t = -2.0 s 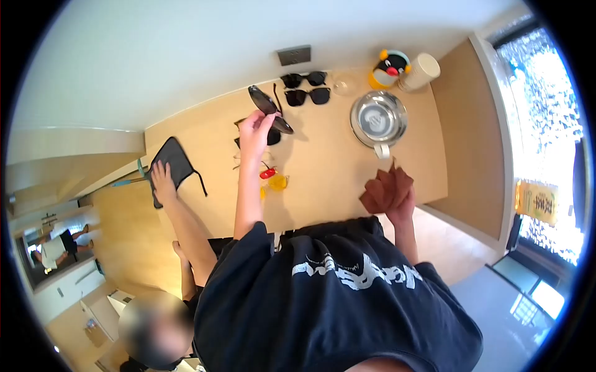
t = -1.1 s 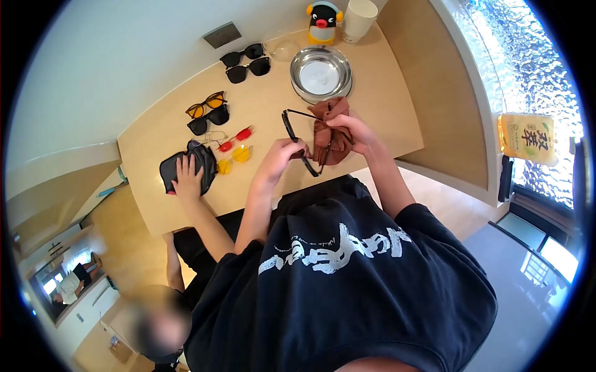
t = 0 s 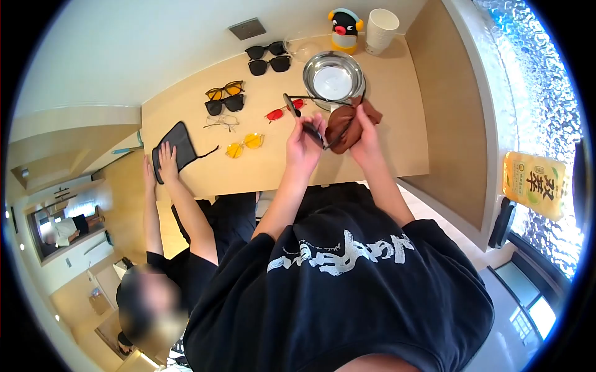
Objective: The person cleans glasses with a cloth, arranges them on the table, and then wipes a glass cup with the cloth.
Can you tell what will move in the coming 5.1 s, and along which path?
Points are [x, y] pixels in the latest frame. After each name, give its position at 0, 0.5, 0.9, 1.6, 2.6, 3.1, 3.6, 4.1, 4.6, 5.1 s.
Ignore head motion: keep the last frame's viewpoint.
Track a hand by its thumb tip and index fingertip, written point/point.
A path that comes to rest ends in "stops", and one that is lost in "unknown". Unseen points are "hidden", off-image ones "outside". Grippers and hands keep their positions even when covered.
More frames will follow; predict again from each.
large black sunglasses: [305, 122] [286, 120] [279, 140] [277, 130] [293, 125] [305, 135] [289, 140] [287, 134] [255, 120] [243, 124]
brown cleaning cloth: [350, 126] [333, 120] [299, 115] [361, 137] [274, 197] [326, 136] [305, 125] [307, 124] [275, 139] [275, 123]
left hand: [296, 119]/[305, 120] [277, 117]/[283, 116] [271, 133]/[276, 145] [272, 126]/[277, 137] [285, 127]/[298, 133] [297, 137]/[305, 145] [285, 141]/[287, 148] [282, 134]/[286, 145] [239, 119]/[252, 126] [234, 123]/[243, 130]
right hand: [360, 107]/[354, 102] [346, 104]/[340, 98] [310, 98]/[303, 92] [359, 138]/[361, 133] [295, 217]/[290, 197] [337, 132]/[317, 116] [306, 109]/[302, 113] [316, 104]/[315, 103] [279, 122]/[272, 118] [274, 122]/[278, 112]

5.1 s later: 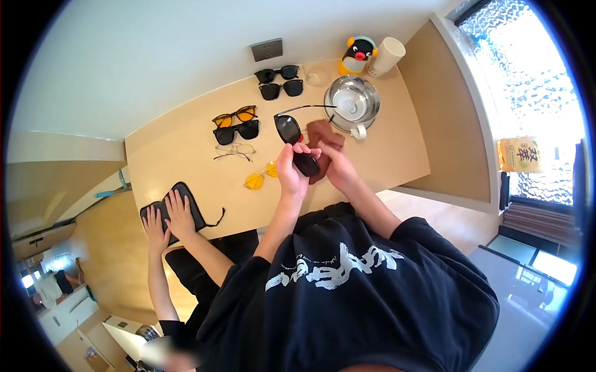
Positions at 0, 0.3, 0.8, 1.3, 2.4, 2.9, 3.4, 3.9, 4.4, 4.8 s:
large black sunglasses: [296, 146] [309, 147] [332, 165] [317, 133] [339, 119] [324, 125] [306, 124] [317, 137] [328, 153] [328, 159]
brown cleaning cloth: [322, 144] [385, 126] [360, 138] [390, 138] [362, 122] [343, 139] [346, 133] [352, 128] [376, 141] [351, 187]
left hand: [285, 146]/[297, 153] [299, 144]/[309, 153] [329, 155]/[333, 169] [311, 131]/[322, 139] [339, 124]/[347, 125] [320, 124]/[330, 124] [301, 123]/[312, 121] [311, 134]/[324, 141] [325, 150]/[332, 162] [325, 158]/[327, 171]
right hand: [324, 143]/[321, 134] [390, 123]/[394, 114] [362, 140]/[353, 126] [399, 125]/[385, 125] [358, 122]/[347, 115] [330, 151]/[326, 131] [340, 147]/[342, 131] [361, 130]/[356, 125] [397, 121]/[388, 116] [341, 164]/[332, 159]

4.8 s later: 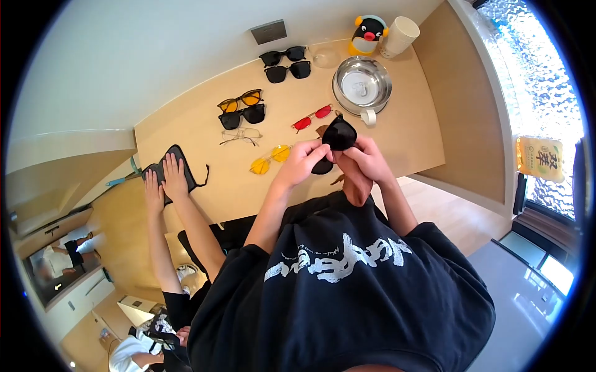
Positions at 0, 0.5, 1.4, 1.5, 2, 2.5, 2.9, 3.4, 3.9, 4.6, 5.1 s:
large black sunglasses: [332, 146] [325, 157] [307, 140] [315, 140] [301, 86] [292, 73] stops
brown cleaning cloth: [355, 178] [364, 165] [330, 166] [335, 173] [359, 165] [356, 166] [361, 145] [367, 144] [376, 147] [343, 133] [362, 140]
red-lens sunglasses: [313, 117] [313, 117] [313, 117] [313, 117] [313, 117] [313, 117] [314, 115] [295, 92] [290, 88] stops
left hand: [326, 147]/[329, 160] [331, 163]/[323, 160] [298, 140]/[302, 134] [307, 143]/[308, 137] [298, 87]/[296, 75] [291, 72]/[290, 63] [310, 122]/[308, 116] [293, 91]/[290, 87] [268, 113]/[266, 102] [245, 145]/[242, 134] [237, 139]/[236, 146]
right hand: [345, 153]/[335, 147] [353, 148]/[347, 124] [326, 137]/[315, 129] [323, 148]/[317, 144] [355, 145]/[348, 141] [352, 147]/[349, 148] [364, 124]/[370, 117] [373, 120]/[372, 122] [384, 120]/[380, 120] [353, 114]/[344, 116] [377, 122]/[371, 122]

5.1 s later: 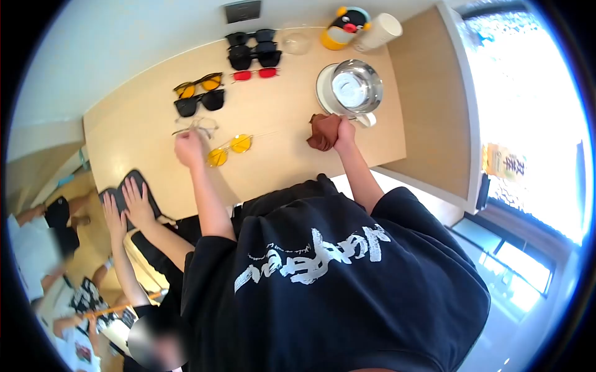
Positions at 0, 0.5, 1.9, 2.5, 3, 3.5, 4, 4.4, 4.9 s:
brown cleaning cloth: [324, 132] [358, 130] [354, 142] [324, 136] [318, 129] [341, 122] [361, 113] [313, 126] [309, 120]
steel bowl with white handle: [357, 86] [383, 84] [381, 79] stops
clear wire-frame glasses: [197, 126] [196, 124] [199, 128] [256, 139] [317, 143] [312, 125] [279, 116] [304, 118] [296, 117]
left hand: [192, 128]/[191, 136] [196, 123]/[198, 136] [205, 128]/[198, 140] [249, 145]/[254, 140] [306, 136]/[308, 135] [305, 123]/[310, 123] [288, 128]/[281, 128] [307, 135]/[307, 130] [298, 139]/[299, 130]
right hand: [342, 115]/[335, 115] [371, 109]/[365, 116] [363, 121]/[354, 120] [321, 110]/[307, 114] [316, 123]/[315, 114] [350, 108]/[334, 101] [361, 105]/[349, 94] [321, 120]/[316, 119] [318, 102]/[305, 105]

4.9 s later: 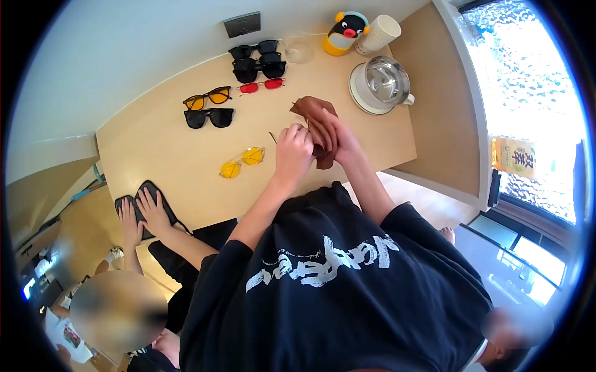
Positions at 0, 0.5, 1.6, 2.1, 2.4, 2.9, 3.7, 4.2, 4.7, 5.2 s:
brown cleaning cloth: [319, 129] [325, 135] [331, 136] [339, 137] [356, 133] [319, 129] [313, 131] [322, 137] [340, 120] [332, 148]
clear wire-frame glasses: [305, 127] hidden hidden [325, 131] [313, 116] [299, 119] [292, 116] [300, 119] [309, 140] [312, 148]
left hand: [310, 149]/[310, 140] [312, 153]/[311, 144] [320, 154]/[320, 148] [327, 153]/[327, 144] [321, 131]/[318, 126] [310, 126]/[312, 122] [297, 119]/[302, 118] [316, 130]/[310, 127] [319, 154]/[313, 154] [312, 154]/[305, 155]
right hand: [326, 111]/[313, 114] [332, 114]/[319, 117] [340, 118]/[324, 119] [357, 115]/[337, 115] [381, 119]/[361, 108] [318, 142]/[323, 136] [312, 139]/[318, 138] [326, 129]/[315, 121] [355, 108]/[350, 103] [333, 143]/[332, 144]

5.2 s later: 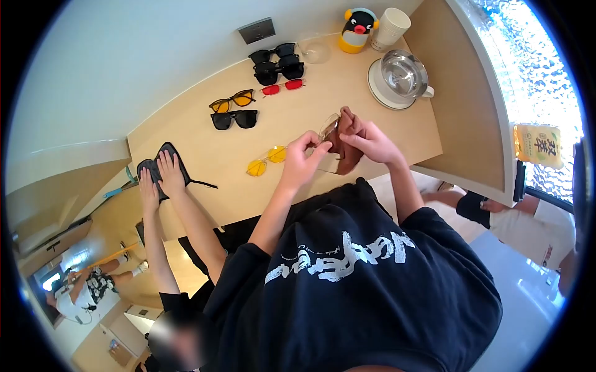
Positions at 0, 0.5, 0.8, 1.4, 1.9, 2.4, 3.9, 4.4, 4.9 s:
brown cleaning cloth: [346, 140] [339, 147] [339, 139] [348, 127] [346, 127] [333, 153] [337, 160] [333, 141] [327, 120]
clear wire-frame glasses: [327, 141] [269, 122] [269, 120] [320, 128] [325, 132] [320, 144] [319, 156] [301, 125] [297, 115]
left hand: [327, 147]/[320, 149] [264, 125]/[272, 132] [269, 121]/[275, 121] [329, 139]/[329, 143] [327, 147]/[322, 145] [322, 155]/[315, 153] [317, 157]/[319, 155] [300, 124]/[302, 124] [297, 131]/[301, 128]
right hand: [346, 135]/[346, 137] [341, 138]/[339, 136] [360, 122]/[345, 120] [353, 113]/[346, 110] [355, 117]/[347, 113] [327, 143]/[324, 133] [327, 157]/[328, 147] [327, 133]/[327, 127] [321, 110]/[321, 108]

